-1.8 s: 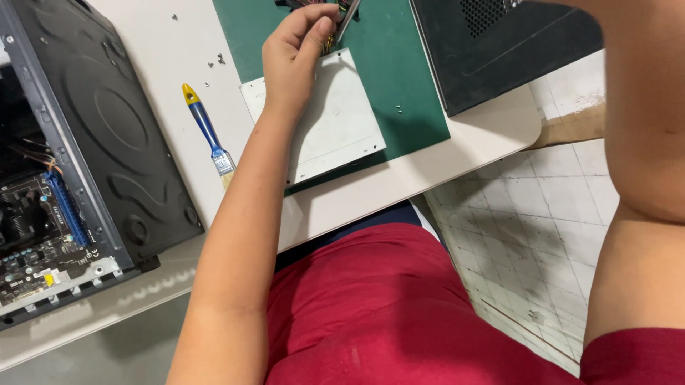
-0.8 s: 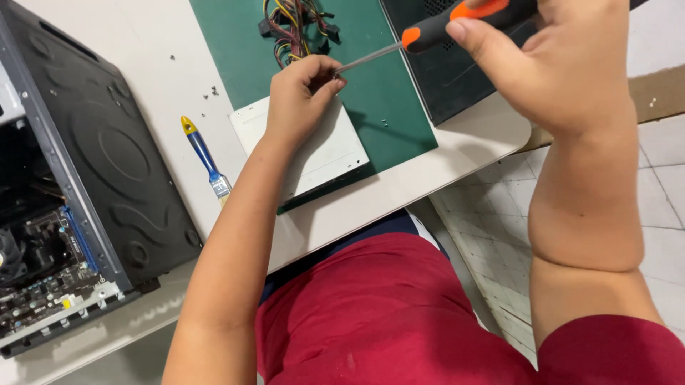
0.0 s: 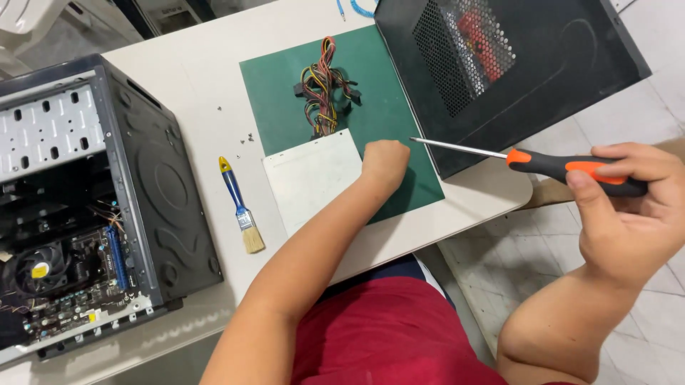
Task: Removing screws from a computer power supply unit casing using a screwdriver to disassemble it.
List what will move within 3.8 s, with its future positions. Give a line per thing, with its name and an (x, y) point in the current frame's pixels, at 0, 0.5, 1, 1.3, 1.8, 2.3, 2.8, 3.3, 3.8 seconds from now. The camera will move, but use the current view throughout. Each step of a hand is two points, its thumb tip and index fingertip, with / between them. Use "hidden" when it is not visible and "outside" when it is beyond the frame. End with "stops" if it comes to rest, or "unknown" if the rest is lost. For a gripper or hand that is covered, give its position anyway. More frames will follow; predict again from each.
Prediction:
orange and black screwdriver: (530, 163) (531, 154) (281, 110) (263, 104) (271, 99) (270, 108) (247, 115) (260, 110) (249, 123)
small silver screw: (380, 157) (391, 172) stops
left hand: (382, 164)/(394, 172) (381, 144)/(386, 132) (283, 146)/(293, 146) (275, 149)/(287, 141) (285, 141)/(292, 133) (281, 148)/(289, 149) (267, 128)/(272, 121) (271, 130)/(273, 125) (261, 134)/(265, 136)
right hand: (575, 164)/(605, 171) (577, 153)/(615, 157) (269, 77)/(290, 93) (238, 71)/(266, 93) (255, 74)/(280, 97) (257, 69)/(277, 76) (226, 102)/(229, 91) (258, 98)/(250, 72) (232, 114)/(245, 77)

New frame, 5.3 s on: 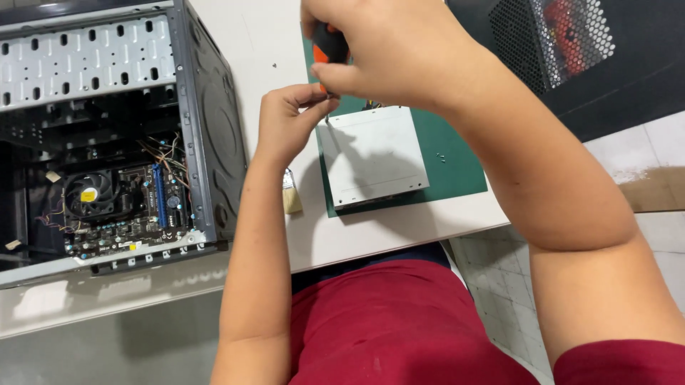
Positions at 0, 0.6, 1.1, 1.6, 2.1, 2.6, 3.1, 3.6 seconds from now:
orange and black screwdriver: (326, 60) (329, 59) (330, 61) (339, 76) (344, 73) (341, 74) (341, 77) (348, 78)
right hand: (330, 66)/(328, 39) (343, 76)/(309, 32) (317, 70)/(324, 25) (350, 66)/(335, 30) (333, 51)/(370, 35) (332, 47)/(369, 41) (332, 51)/(368, 46) (348, 51)/(376, 62)

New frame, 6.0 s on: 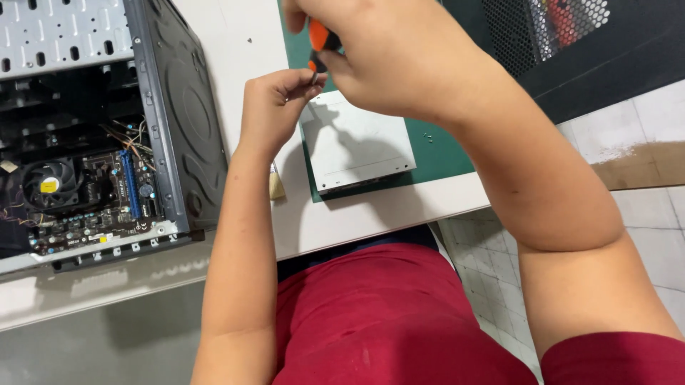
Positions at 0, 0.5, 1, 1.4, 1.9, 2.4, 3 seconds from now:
orange and black screwdriver: (318, 57) (380, 54) (441, 50) (528, 69) (584, 137) (475, 138) (473, 128)
small silver screw: (308, 102) (338, 89) (367, 76) (414, 82) (433, 96) (452, 110) hidden
left hand: (316, 89)/(322, 83) (324, 90)/(319, 84) (362, 105)/(358, 55) (409, 86)/(414, 81) (423, 115)/(429, 120) (376, 89)/(378, 71) (349, 200)/(335, 102)

